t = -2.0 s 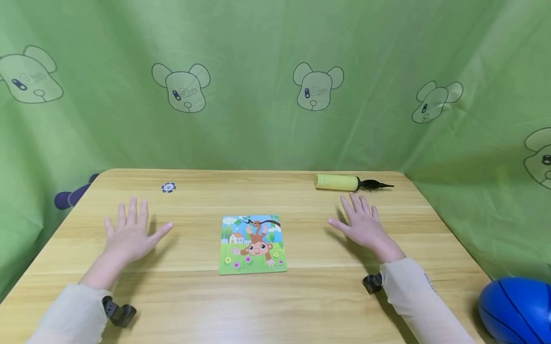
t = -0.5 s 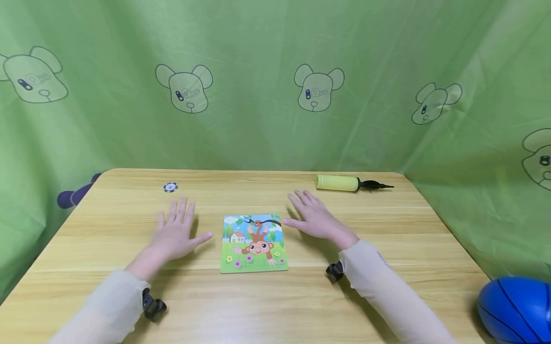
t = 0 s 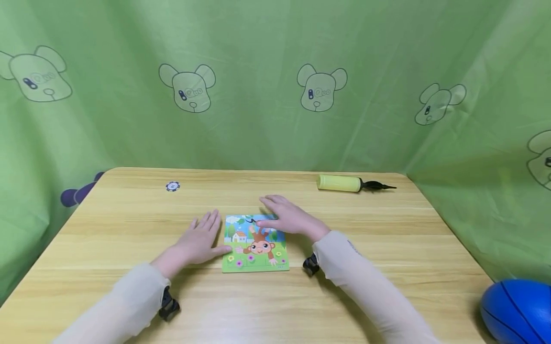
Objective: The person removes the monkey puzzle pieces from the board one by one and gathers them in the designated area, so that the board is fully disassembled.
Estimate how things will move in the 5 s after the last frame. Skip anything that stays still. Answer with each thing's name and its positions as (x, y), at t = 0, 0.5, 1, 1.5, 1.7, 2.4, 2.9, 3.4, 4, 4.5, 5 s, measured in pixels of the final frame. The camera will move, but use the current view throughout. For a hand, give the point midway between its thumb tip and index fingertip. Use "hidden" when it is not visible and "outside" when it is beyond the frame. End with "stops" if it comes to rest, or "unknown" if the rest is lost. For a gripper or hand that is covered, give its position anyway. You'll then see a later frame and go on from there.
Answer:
puzzle piece with cloud and green leaf: (236, 223) (236, 223) (238, 224) (237, 223) (237, 222) (237, 222) (239, 221) (275, 212) (307, 215) stops
right hand: (272, 209) (250, 228) (247, 229) (247, 226) (251, 222) (253, 217) (257, 216) (290, 207) (322, 208) stops

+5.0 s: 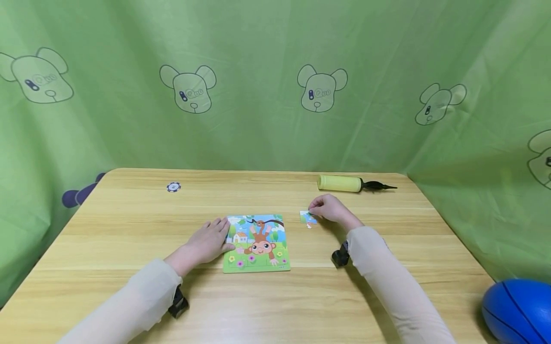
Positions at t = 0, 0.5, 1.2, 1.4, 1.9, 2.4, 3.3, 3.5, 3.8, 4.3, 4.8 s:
puzzle piece with monkey tail: (256, 223) (256, 223) (256, 223) (256, 223) (254, 224) (253, 223) (263, 216) (283, 212) (311, 213) (336, 216) (340, 217)
right hand: (322, 209) (294, 208) (262, 226) (260, 228) (259, 229) (261, 224) (284, 209) (300, 206) (327, 205) (351, 209) (354, 210)

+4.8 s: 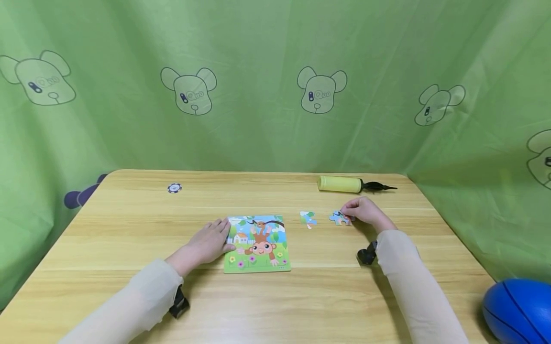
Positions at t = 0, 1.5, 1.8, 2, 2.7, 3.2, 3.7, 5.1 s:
puzzle piece with branch and sky: (275, 225) (275, 225) (275, 225) (275, 225) (275, 225) (274, 225) (273, 224) (361, 214)
right hand: (354, 210) (301, 222) (286, 230) (282, 232) (282, 233) (281, 232) (280, 225) (379, 207)

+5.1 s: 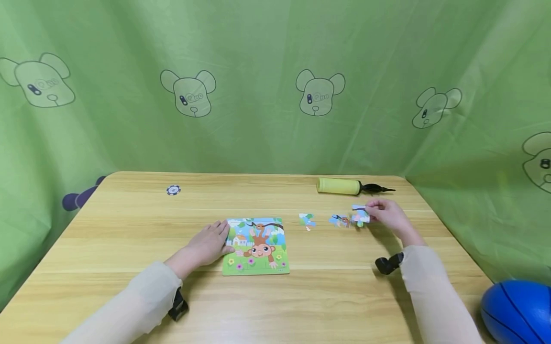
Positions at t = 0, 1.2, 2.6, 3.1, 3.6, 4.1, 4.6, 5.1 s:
puzzle piece with branch and sky: (360, 215) (377, 222) stops
puzzle piece with house and fence: (238, 243) (238, 243) (238, 243) (238, 243) (238, 242) (239, 240) (243, 240) (285, 236)
right hand: (377, 208) (391, 213) (277, 226) (256, 241) (255, 244) (257, 239) (263, 232) (302, 228)

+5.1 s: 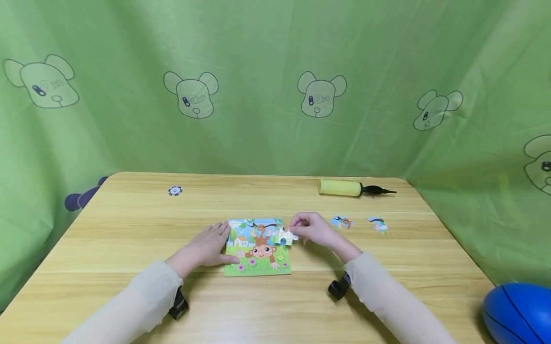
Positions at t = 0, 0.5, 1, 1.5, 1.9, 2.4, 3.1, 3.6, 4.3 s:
puzzle piece with house and fence: (287, 237) (310, 240) (315, 246) stops
right hand: (303, 229) (326, 233) (331, 238) (331, 236) (318, 232) (286, 242) (271, 242) (271, 242) (273, 232)

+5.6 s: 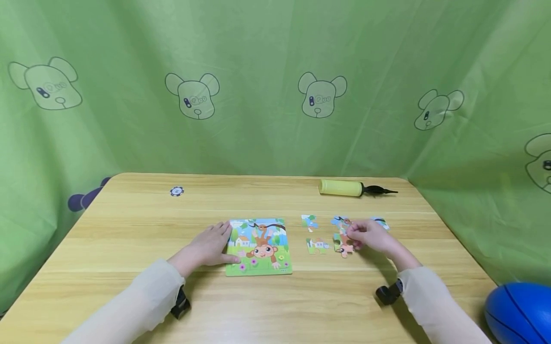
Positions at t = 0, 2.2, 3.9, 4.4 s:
right hand: (359, 234) (298, 242) (282, 244) (282, 241)

